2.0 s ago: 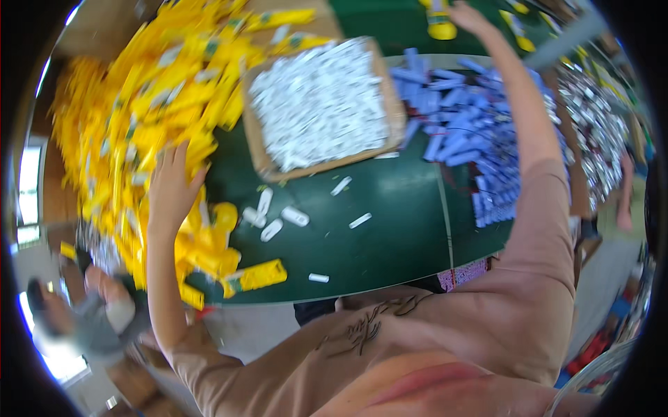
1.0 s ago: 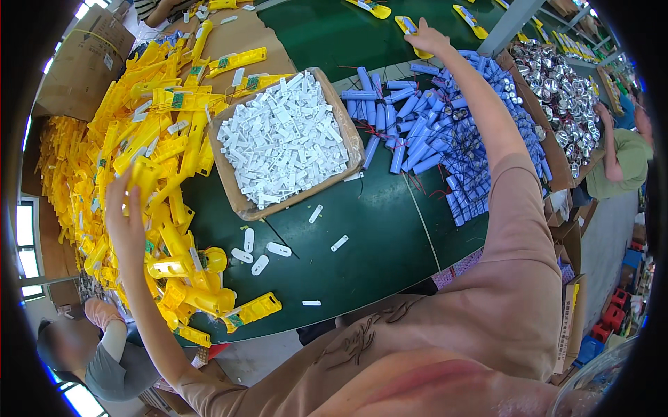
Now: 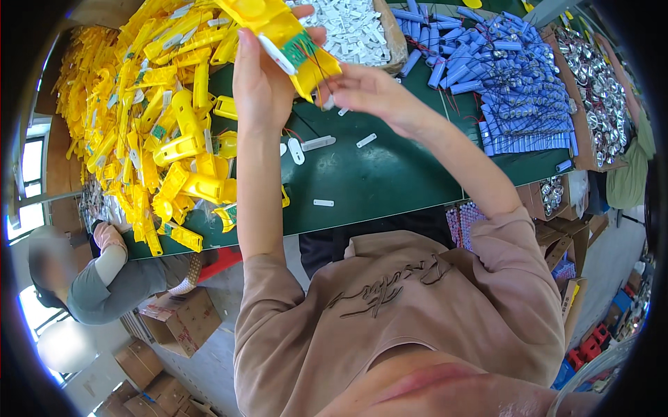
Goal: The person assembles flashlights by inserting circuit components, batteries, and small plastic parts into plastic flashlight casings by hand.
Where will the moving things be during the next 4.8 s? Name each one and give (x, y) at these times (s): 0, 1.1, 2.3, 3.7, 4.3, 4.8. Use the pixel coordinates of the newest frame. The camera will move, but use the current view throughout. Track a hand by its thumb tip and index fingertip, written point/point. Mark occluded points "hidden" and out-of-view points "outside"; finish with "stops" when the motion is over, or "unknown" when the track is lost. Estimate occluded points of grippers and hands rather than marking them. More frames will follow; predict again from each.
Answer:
yellow flashlight casing: (282, 36) (321, 56) (351, 84) (330, 66) (314, 68) (299, 70)
left hand: (235, 32)/(277, 4) (304, 65)/(325, 60) (322, 70)/(357, 75) (314, 83)/(318, 63) (309, 87)/(313, 65) (311, 88)/(296, 66)
right hand: (330, 96)/(314, 86) (385, 35)/(369, 23) (364, 72)/(355, 72) (348, 75)/(350, 74) (334, 93)/(341, 91) (325, 107)/(324, 95)

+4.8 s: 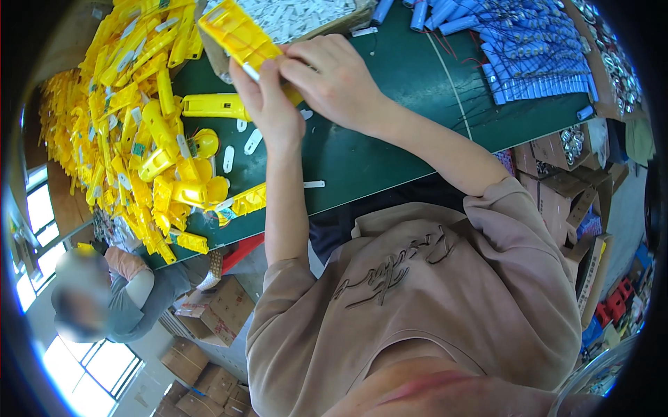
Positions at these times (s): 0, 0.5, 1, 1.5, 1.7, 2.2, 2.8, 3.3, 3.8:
yellow flashlight casing: (248, 47) (267, 42) (290, 43) (318, 45) (316, 49) (306, 52) (273, 58) (252, 59) (266, 51)
blue battery with wires: (382, 10) (382, 10) (394, 32) (332, 30) (318, 32) (304, 41) (255, 44) (233, 50) (254, 46)
left hand: (267, 63)/(247, 43) (278, 61)/(245, 35) (303, 63)/(266, 26) (327, 66)/(295, 30) (328, 66)/(298, 32) (325, 65)/(295, 38) (274, 64)/(266, 47) (256, 67)/(234, 49) (283, 67)/(241, 47)
right hand: (290, 80)/(282, 67) (405, 14)/(401, 6) (396, 41)/(391, 22) (326, 24)/outside (309, 24)/(318, 5) (301, 28)/(301, 12) outside outside outside

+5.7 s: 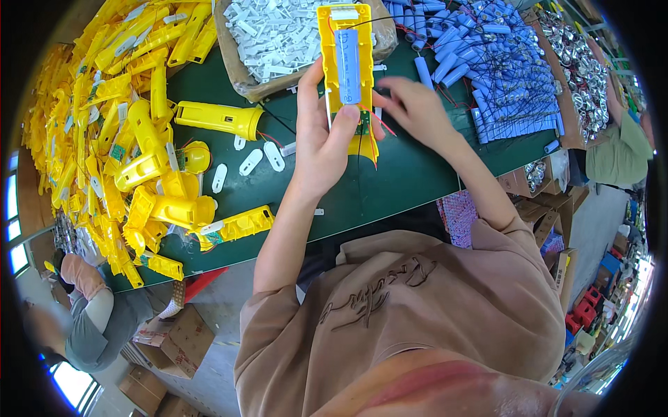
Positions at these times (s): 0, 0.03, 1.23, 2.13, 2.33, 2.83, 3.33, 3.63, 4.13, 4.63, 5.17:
yellow flashlight casing: (349, 81) (349, 82) (369, 83) (377, 87) (383, 86) (369, 85) (363, 86) (352, 85) (298, 82) (322, 82) (387, 97)
blue battery with wires: (348, 67) (348, 67) (373, 79) (383, 87) (390, 92) (374, 84) (367, 72) (353, 72) (282, 57) (314, 66) (394, 104)
small white plastic strip: hidden hidden hidden hidden hidden hidden hidden (373, 123) (373, 123) (392, 117) (433, 58)
left hand: (351, 104)/(333, 58) (351, 105)/(334, 58) (365, 112)/(343, 62) (374, 119)/(354, 66) (372, 118)/(355, 66) (373, 113)/(360, 70) (366, 109)/(359, 68) (355, 105)/(345, 68) (298, 87)/(296, 66) (328, 97)/(321, 70) (387, 136)/(373, 86)
right hand: (384, 95)/(384, 80) (386, 90)/(385, 72) (383, 73)/(364, 34) (384, 89)/(363, 68) (391, 93)/(368, 67) (385, 87)/(362, 68) (362, 87)/(350, 76) (381, 77)/(369, 64) (381, 115)/(372, 106) (399, 123)/(394, 114) (434, 67)/(425, 60)

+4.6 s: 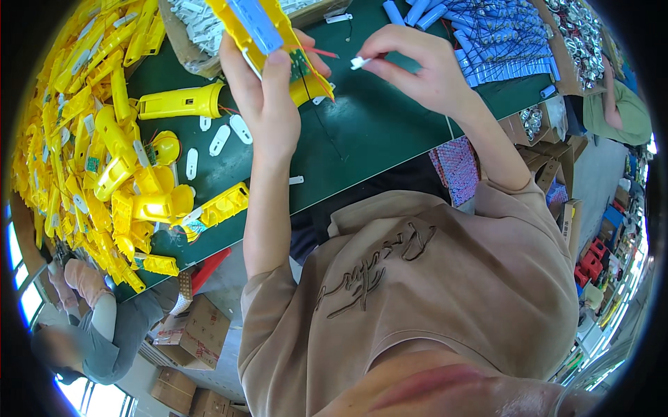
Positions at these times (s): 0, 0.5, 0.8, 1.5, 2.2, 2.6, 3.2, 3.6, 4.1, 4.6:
yellow flashlight casing: (269, 36) (352, 41) (351, 39) (360, 49) outside outside outside stops
yellow flashlight casing: (179, 103) (179, 103) (179, 103) (179, 103) (179, 103) (179, 103) (179, 103) (179, 103) (179, 103) (164, 97)
yellow flashlight casing: (217, 211) (217, 211) (217, 211) (217, 211) (217, 211) (217, 211) (217, 211) (217, 211) (172, 169) (232, 178)
blue battery with wires: (255, 21) (360, 48) (359, 44) (365, 49) outside outside outside stops
small white plastic strip: (360, 63) outside outside outside outside hidden hidden hidden hidden hidden
left hand: (276, 50)/(267, 25) (358, 84)/(332, 31) (351, 79)/(325, 29) (361, 87)/(346, 31) (334, 68)/(287, 26) (370, 104)/(365, 56) (173, 126)/(173, 90) (176, 164)/(165, 132) (196, 179)/(156, 152) (241, 183)/(230, 136)
right hand: (370, 68)/(363, 59) (400, 0)/outside outside outside outside outside unknown

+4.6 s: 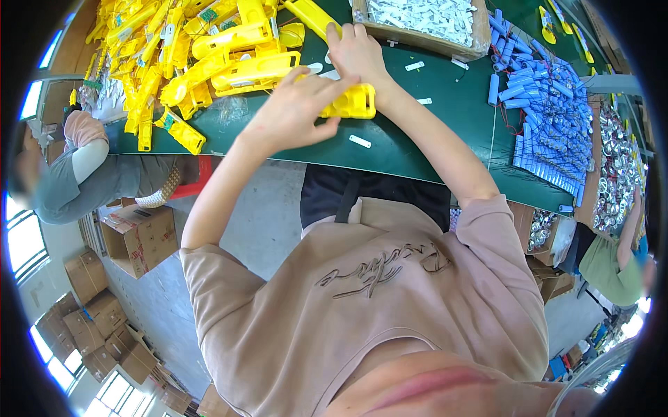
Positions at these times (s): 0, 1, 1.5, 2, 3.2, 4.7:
yellow flashlight casing: (313, 18) outside outside (454, 36) (455, 66) (420, 30)
left hand: (332, 114)/(356, 76) outside outside (429, 46)/(431, 40) (431, 52)/(437, 66) (416, 43)/(411, 28)
right hand: (336, 50)/(333, 30) (442, 98)/(395, 82) (507, 103)/(490, 71) (495, 66)/(471, 69) (464, 61)/(463, 40) (422, 77)/(427, 63)

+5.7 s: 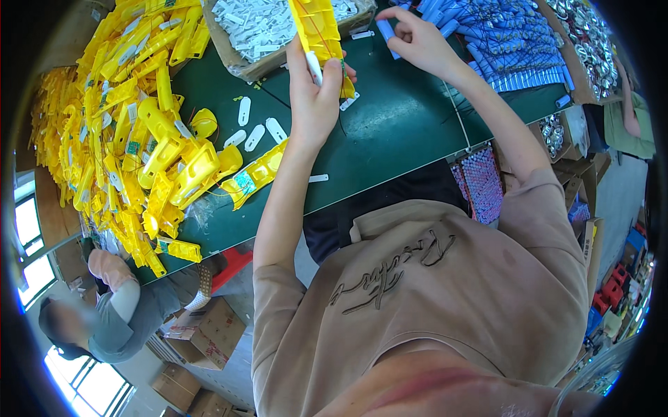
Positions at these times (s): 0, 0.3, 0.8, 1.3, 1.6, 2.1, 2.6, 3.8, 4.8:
yellow flashlight casing: (322, 36) (321, 41) (323, 45) (312, 46) (272, 45) (276, 39) (305, 37) (343, 52) outside
blue battery with wires: (388, 38) (336, 34) (327, 28) (310, 29) (259, 31) (262, 28) (304, 34) (341, 36) outside
small white plastic strip: hidden hidden hidden hidden hidden hidden outside (331, 1) hidden
left hand: (333, 59)/(315, 31) (340, 62)/(319, 30) (338, 62)/(322, 34) (325, 58)/(312, 36) (289, 56)/(276, 40) (289, 51)/(276, 33) (324, 65)/(296, 34) (349, 71)/(339, 43) (193, 89)/(173, 78)
right hand: (387, 41)/(381, 23) (337, 41)/(334, 10) (326, 31)/(326, 7) (317, 23)/(314, 0) outside outside outside outside outside

